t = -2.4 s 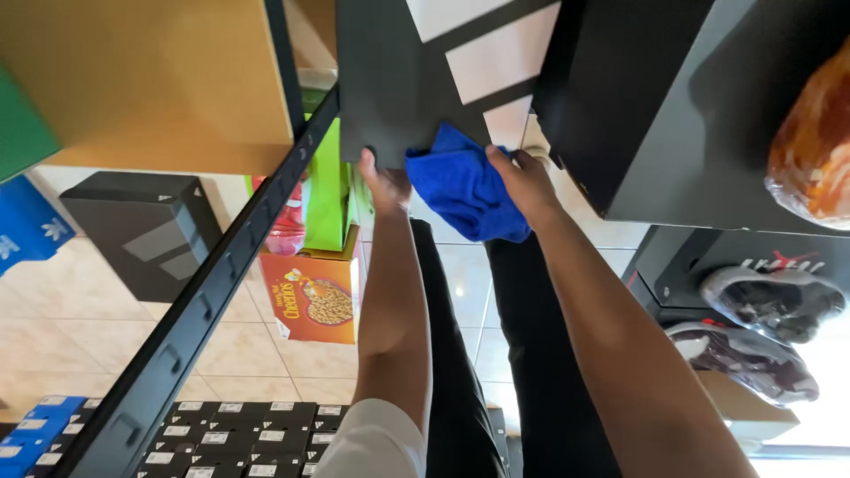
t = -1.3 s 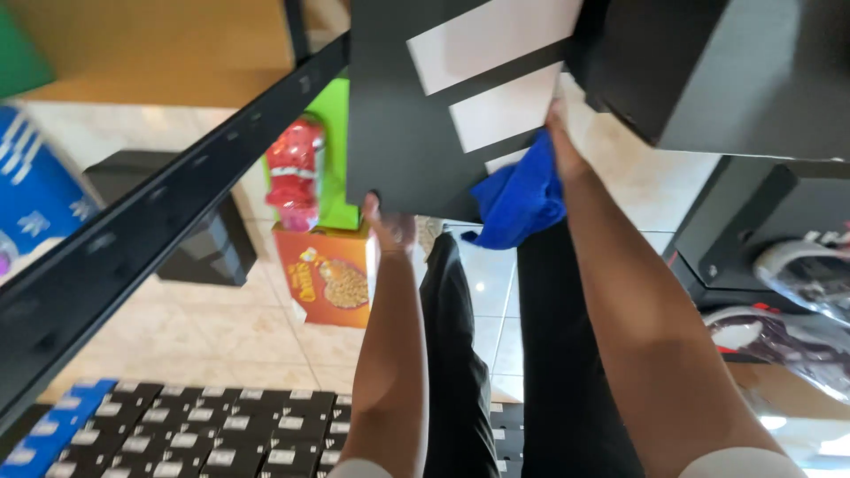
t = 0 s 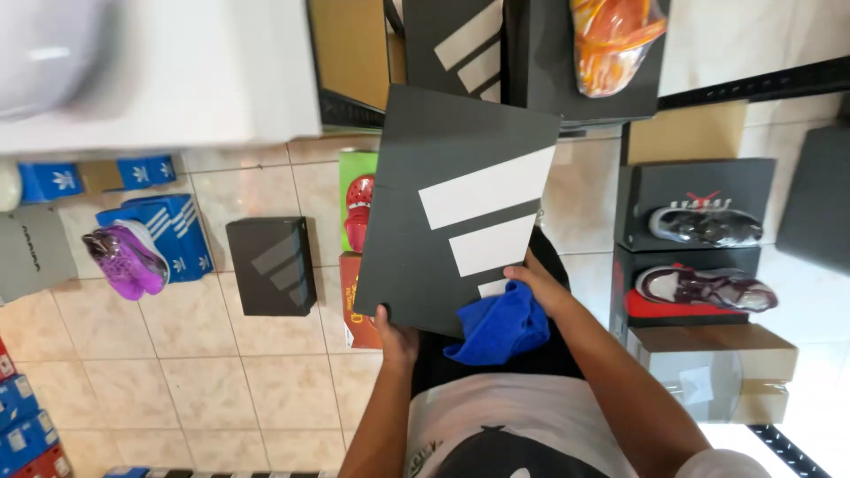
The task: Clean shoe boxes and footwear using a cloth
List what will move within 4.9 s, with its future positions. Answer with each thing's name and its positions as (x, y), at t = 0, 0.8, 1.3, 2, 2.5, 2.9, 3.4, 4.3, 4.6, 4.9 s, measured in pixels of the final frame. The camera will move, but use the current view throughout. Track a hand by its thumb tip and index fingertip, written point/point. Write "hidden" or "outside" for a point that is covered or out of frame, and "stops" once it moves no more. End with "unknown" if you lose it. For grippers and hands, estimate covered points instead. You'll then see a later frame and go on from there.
blue cleaning cloth: (502, 325) (617, 431) (657, 468) (529, 370) (564, 325) (463, 402) (468, 410) (663, 286) (698, 249) (704, 269)
black shoe box with white stripes: (456, 212) (564, 284) (519, 330) (496, 308) (500, 314) (494, 312) (487, 306) (510, 311) (536, 283) (544, 300)
left hand: (373, 304)/(390, 288) (451, 290)/(433, 222) (417, 351)/(409, 284) (399, 346)/(400, 285) (401, 358)/(398, 289) (403, 354)/(400, 288) (400, 353)/(395, 290) (404, 361)/(392, 288) (401, 323)/(402, 263) (418, 247)/(405, 173)
right hand: (504, 271)/(517, 241) (636, 381)/(643, 313) (694, 389)/(653, 338) (477, 450)/(490, 410) (542, 396)/(536, 350) (467, 475)/(437, 442) outside/(446, 447) (648, 301)/(620, 265) (690, 249)/(661, 229) (688, 269)/(656, 255)

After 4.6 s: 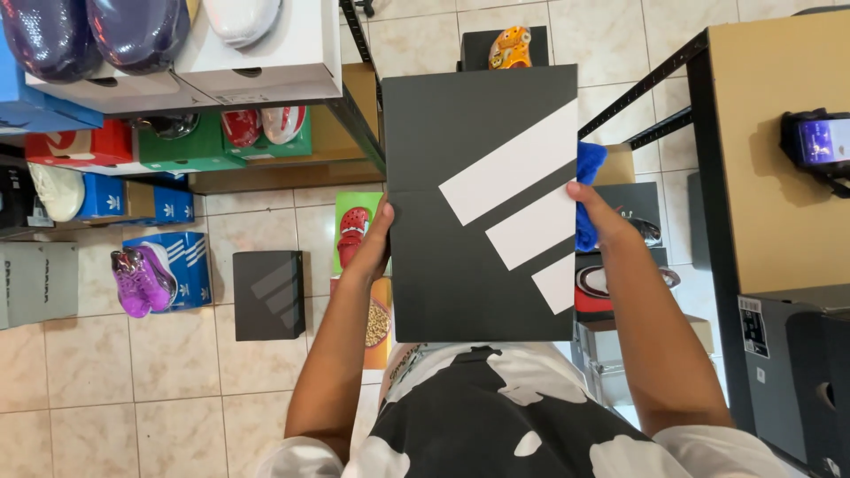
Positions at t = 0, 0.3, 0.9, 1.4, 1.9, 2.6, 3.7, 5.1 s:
blue cleaning cloth: (587, 193) (592, 204) (591, 145) (590, 185) (646, 147) (479, 219) (588, 173) (598, 197)
black shoe box with white stripes: (481, 206) (486, 215) (487, 223) (485, 219) (486, 217) (495, 221) (497, 211) (498, 198)
left hand: (391, 198)/(391, 181) (402, 138)/(395, 117) (408, 120)/(401, 99) (398, 126)/(391, 108) (391, 132)/(396, 114) (411, 130)/(404, 114) (408, 128)/(419, 118) (429, 242)/(413, 198)
right hand: (579, 187)/(566, 188) (579, 200)/(565, 204) (587, 143)/(577, 146) (586, 170)/(587, 178) (653, 156)/(660, 146) (467, 266)/(447, 234) (591, 179)/(573, 180) (600, 203)/(577, 198)

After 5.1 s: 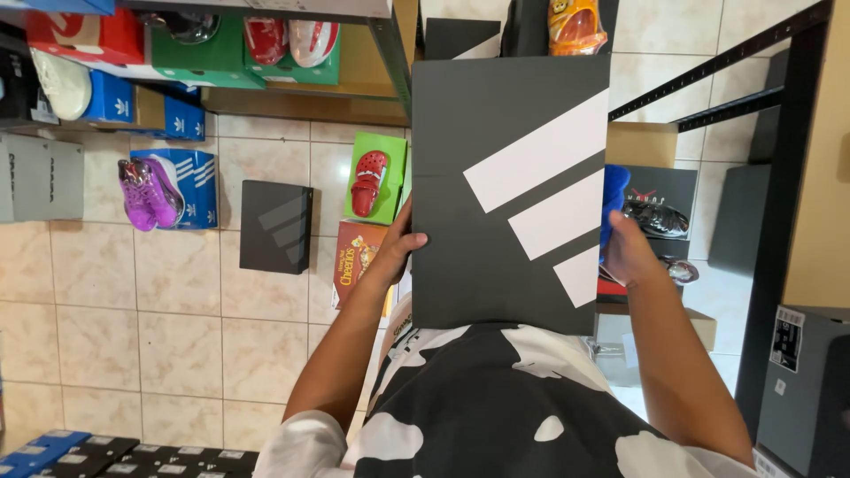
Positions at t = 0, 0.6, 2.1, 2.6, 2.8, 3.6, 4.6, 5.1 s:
blue cleaning cloth: (614, 202) (509, 213) (480, 222) (530, 178) (544, 218) (350, 328) hidden hidden
black shoe box with white stripes: (507, 194) (503, 194) (500, 222) (484, 247) (451, 271) (252, 373) (248, 284) (250, 292)
left hand: (428, 238)/(416, 186) (426, 242)/(416, 193) (426, 266)/(413, 214) (424, 306)/(396, 254) (393, 342)/(364, 286) (163, 462)/(156, 408) (113, 322)/(130, 280) (122, 292)/(147, 259)
right hand: (615, 210)/(590, 199) (511, 260)/(482, 226) (475, 269)/(461, 236) (533, 221)/(525, 192) (530, 216)/(531, 208) (341, 372)/(352, 331) (341, 322)/(339, 306) (319, 356)/(310, 343)

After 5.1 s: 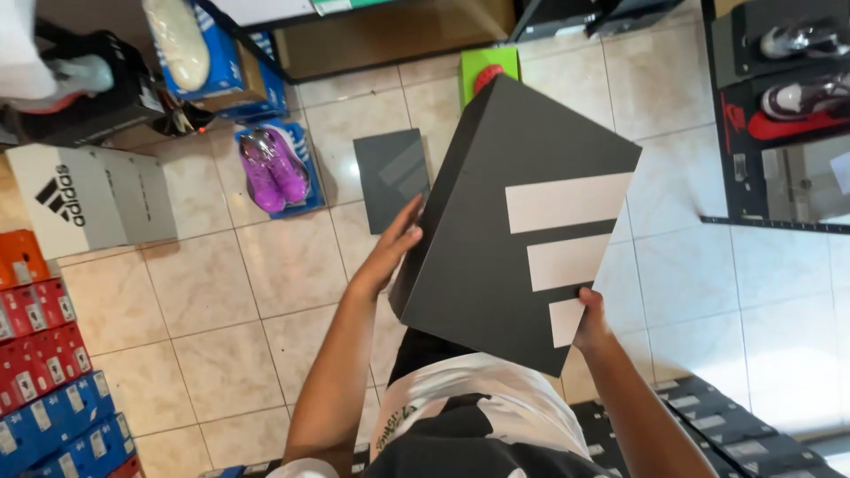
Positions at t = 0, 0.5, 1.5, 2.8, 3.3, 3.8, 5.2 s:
black shoe box with white stripes: (521, 223) (518, 218) (442, 190) (377, 143) (391, 146) (393, 149) (398, 121)
black shoe box with grey stripes: (390, 179) (390, 179) (364, 198) (358, 240) (358, 244) (361, 242) (380, 209)
left hand: (424, 231)/(422, 196) (350, 274)/(344, 272) (344, 236)/(349, 233) (346, 244)/(327, 240) (344, 248)/(326, 245) (342, 247)/(325, 245) (362, 180)/(361, 177)
right hand: (587, 290)/(560, 282) (557, 285)/(539, 269) (446, 229)/(473, 215) (395, 149)/(395, 150) (406, 159)/(414, 158) (404, 170)/(417, 166) (404, 178)/(418, 160)

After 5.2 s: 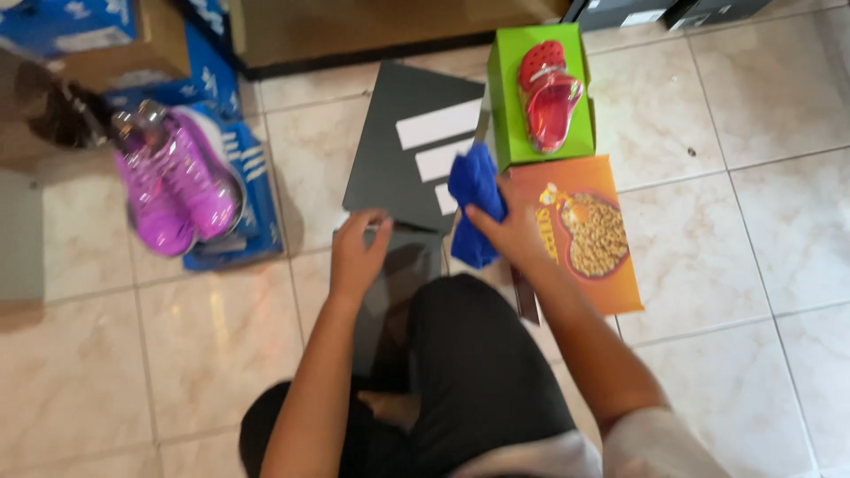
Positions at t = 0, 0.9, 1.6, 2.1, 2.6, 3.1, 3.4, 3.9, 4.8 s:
blue cleaning cloth: (475, 203) hidden hidden hidden hidden outside outside outside outside

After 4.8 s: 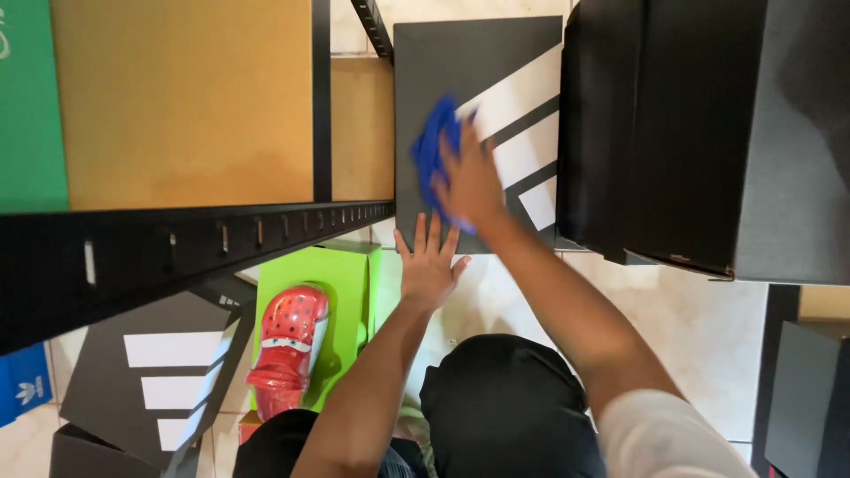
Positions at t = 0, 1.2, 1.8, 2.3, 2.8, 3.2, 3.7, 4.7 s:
blue cleaning cloth: (442, 157) (477, 146) (508, 106) (455, 138) (470, 190) (470, 187) (481, 171) (463, 105)
left hand: (469, 258)/(452, 224) (465, 282)/(464, 221) (463, 280)/(461, 219) (458, 276)/(456, 213) (456, 264)/(451, 206) (461, 259)/(450, 206) (457, 260)/(457, 199) (456, 251)/(460, 188)
right hand: (436, 177)/(445, 133) (470, 158)/(476, 123) (494, 115)/(512, 78) (441, 151)/(447, 117) (465, 203)/(466, 177) (466, 201)/(466, 173) (480, 188)/(477, 155) (457, 116)/(461, 87)

